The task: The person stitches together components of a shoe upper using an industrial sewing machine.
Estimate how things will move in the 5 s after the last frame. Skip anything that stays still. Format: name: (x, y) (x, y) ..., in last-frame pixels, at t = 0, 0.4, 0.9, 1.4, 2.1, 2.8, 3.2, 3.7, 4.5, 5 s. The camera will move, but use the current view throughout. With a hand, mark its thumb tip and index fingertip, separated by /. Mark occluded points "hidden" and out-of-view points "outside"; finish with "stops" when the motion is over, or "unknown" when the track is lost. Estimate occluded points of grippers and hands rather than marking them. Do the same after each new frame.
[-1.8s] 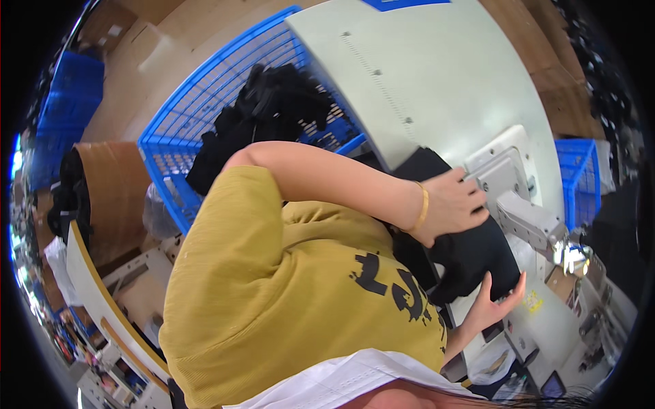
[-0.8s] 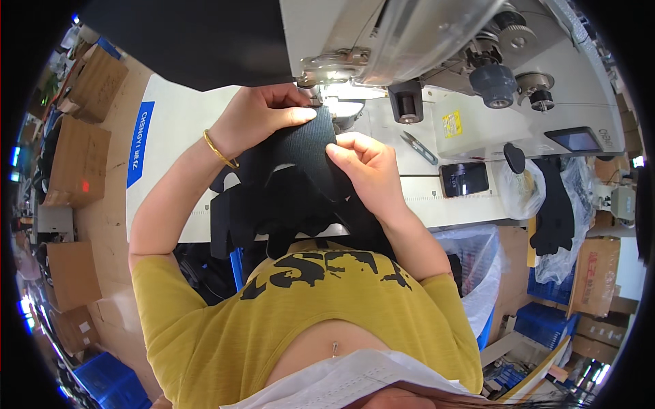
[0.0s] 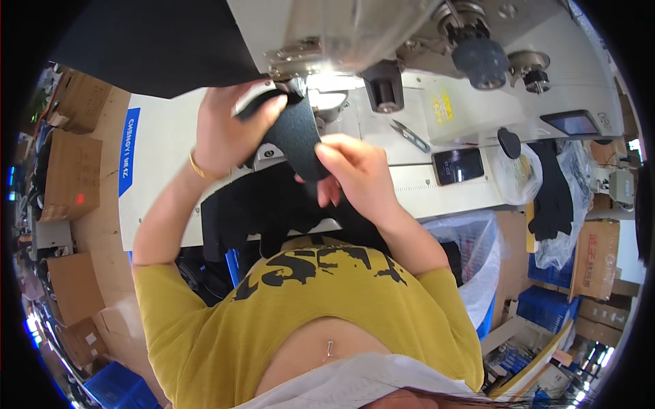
black shoe upper piece: (287, 123) (264, 112) (240, 112) (265, 86) (263, 158) (287, 150) (294, 144) (279, 115) (268, 102) (241, 115)
left hand: (274, 102)/(269, 81) (292, 169)/(300, 155) (287, 135)/(293, 120) (279, 103)/(284, 93) (240, 137)/(228, 87) (288, 105)/(281, 102) (287, 191)/(294, 174) (278, 147)/(292, 129) (261, 101)/(264, 80) (224, 78)/(217, 91)
right hand: (317, 146)/(308, 157) (314, 149)/(303, 160) (309, 120)/(297, 131) (302, 133)/(292, 143) (284, 202)/(276, 180) (291, 157)/(283, 148) (319, 173)/(319, 192) (304, 134)/(298, 155) (321, 164)/(343, 145) (335, 172)/(360, 167)

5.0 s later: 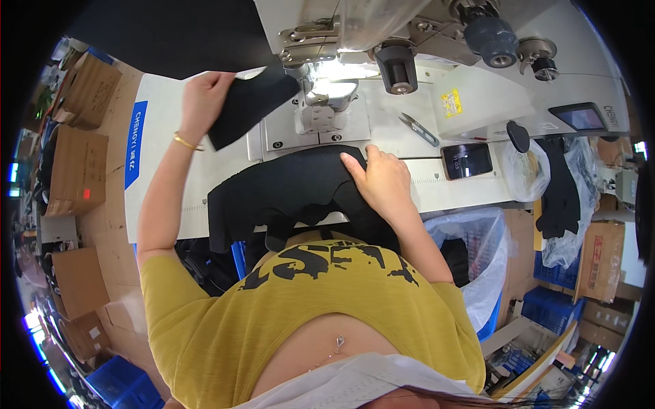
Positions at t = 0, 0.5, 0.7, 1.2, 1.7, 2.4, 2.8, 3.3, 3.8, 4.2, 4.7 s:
black shoe upper piece: (249, 105) (188, 154) stops
black shoe upper piece: hidden (312, 173) (312, 179) (277, 118) (292, 106) (277, 82) (270, 69) (274, 72) (254, 122) (295, 157) (289, 145)
left hand: (231, 70)/(225, 83) (303, 158)/(299, 134) (324, 167)/(326, 140) (297, 88)/(301, 83) (277, 88)/(272, 73) (281, 120)/(299, 107) (283, 93)/(295, 82) (284, 91)/(293, 82) (237, 88)/(240, 74) (275, 109)/(268, 91) (301, 84)/(300, 87)
right hand: (343, 164)/(369, 159) (348, 166)/(361, 160) (342, 166)/(353, 159) (319, 121)/(316, 124) (327, 140)/(320, 151) (316, 111)/(305, 122) (302, 231)/(279, 196) (327, 215)/(298, 189) (278, 192)/(257, 166) (297, 152)/(299, 149) (297, 124)/(284, 117)

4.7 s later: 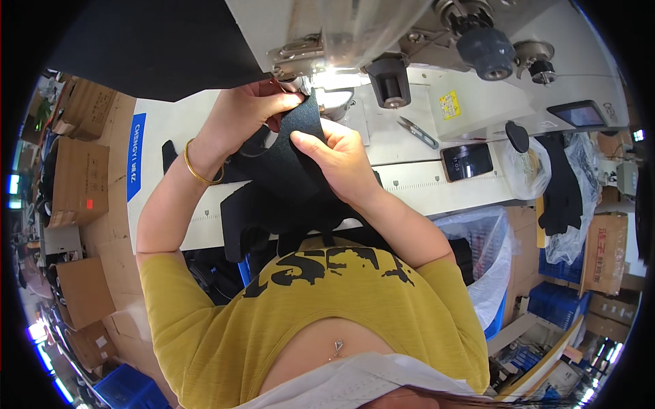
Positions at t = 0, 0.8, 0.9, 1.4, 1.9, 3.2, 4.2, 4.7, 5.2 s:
black shoe upper piece: (287, 158) (275, 114) (265, 107) (268, 98) (259, 104) (186, 180) stops
black shoe upper piece: hidden hidden hidden hidden hidden (309, 195) (276, 130) (273, 118) (254, 101)
left hand: (297, 94)/(296, 97) (278, 153)/(300, 130) (274, 146)/(297, 123) (270, 106)/(287, 92) (281, 122)/(262, 69) (313, 162)/(317, 152) (292, 98)/(296, 89) (285, 156)/(290, 140) (284, 138)/(298, 123)
right hand: (294, 135)/(282, 128) (320, 129)/(315, 151) (317, 121)/(311, 143) (320, 131)/(313, 146) (332, 186)/(358, 157) (340, 190)/(338, 166) (314, 141)/(309, 150) (329, 170)/(320, 184) (314, 122)/(303, 137)

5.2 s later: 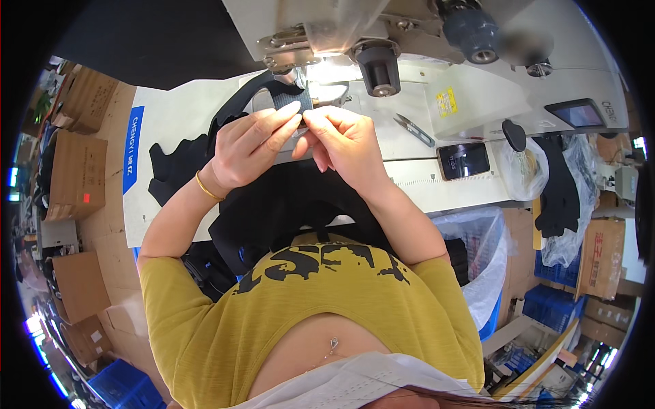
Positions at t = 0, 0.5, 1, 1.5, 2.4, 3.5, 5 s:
black shoe upper piece: (251, 94) (236, 94) (217, 126) (284, 163) (282, 130) (273, 94) (181, 170)
left hand: (279, 131)/(294, 117) (279, 99)/(290, 87) (215, 91)/(213, 80) (287, 104)/(283, 112) (280, 170)/(297, 153) (263, 96)/(269, 80) (284, 83)/(287, 82)
right hand: (310, 116)/(298, 131) (306, 128)/(294, 139) (273, 190)/(269, 167) (295, 160)/(294, 148) (318, 156)/(313, 169) (321, 182)/(336, 161) (317, 115)/(313, 113)

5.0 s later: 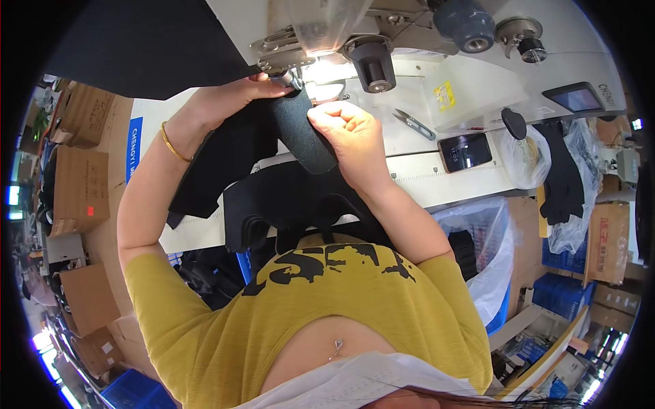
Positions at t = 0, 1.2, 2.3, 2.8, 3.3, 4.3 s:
black shoe upper piece: (266, 125) (223, 110) (287, 161) (287, 147) (278, 117) (263, 101)
left hand: (282, 84)/(285, 83) (278, 101)/(288, 87) (286, 107)/(285, 106) (283, 93)/(279, 91) (286, 154)/(302, 142) (253, 87)/(250, 81)
right hand: (315, 114)/(311, 112) (311, 129)/(300, 136) (301, 148)/(300, 149) (301, 130)/(295, 132) (317, 146)/(313, 163) (336, 173)/(345, 158)

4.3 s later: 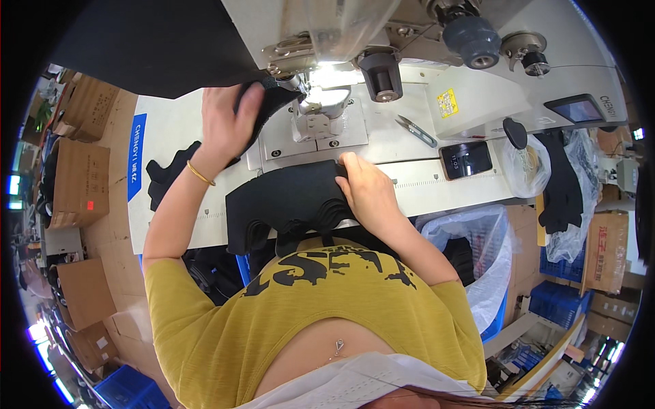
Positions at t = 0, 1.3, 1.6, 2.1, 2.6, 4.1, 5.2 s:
black shoe upper piece: (266, 104) (184, 178) stops
black shoe upper piece: hidden (273, 132) (278, 126) (263, 107) (230, 107) (287, 158) (264, 102)
left hand: (257, 90)/(253, 85) (292, 95)/(294, 92) (287, 97)/(286, 91) (290, 165)/(301, 150) (282, 117)/(294, 102) (292, 94)/(295, 97) (271, 140)/(293, 115)
right hand: (337, 178)/(347, 163) (310, 126)/(302, 135) (312, 127)/(304, 138) (319, 151)/(309, 166) (314, 131)/(305, 140) (295, 136)/(291, 136) (313, 121)/(306, 135)

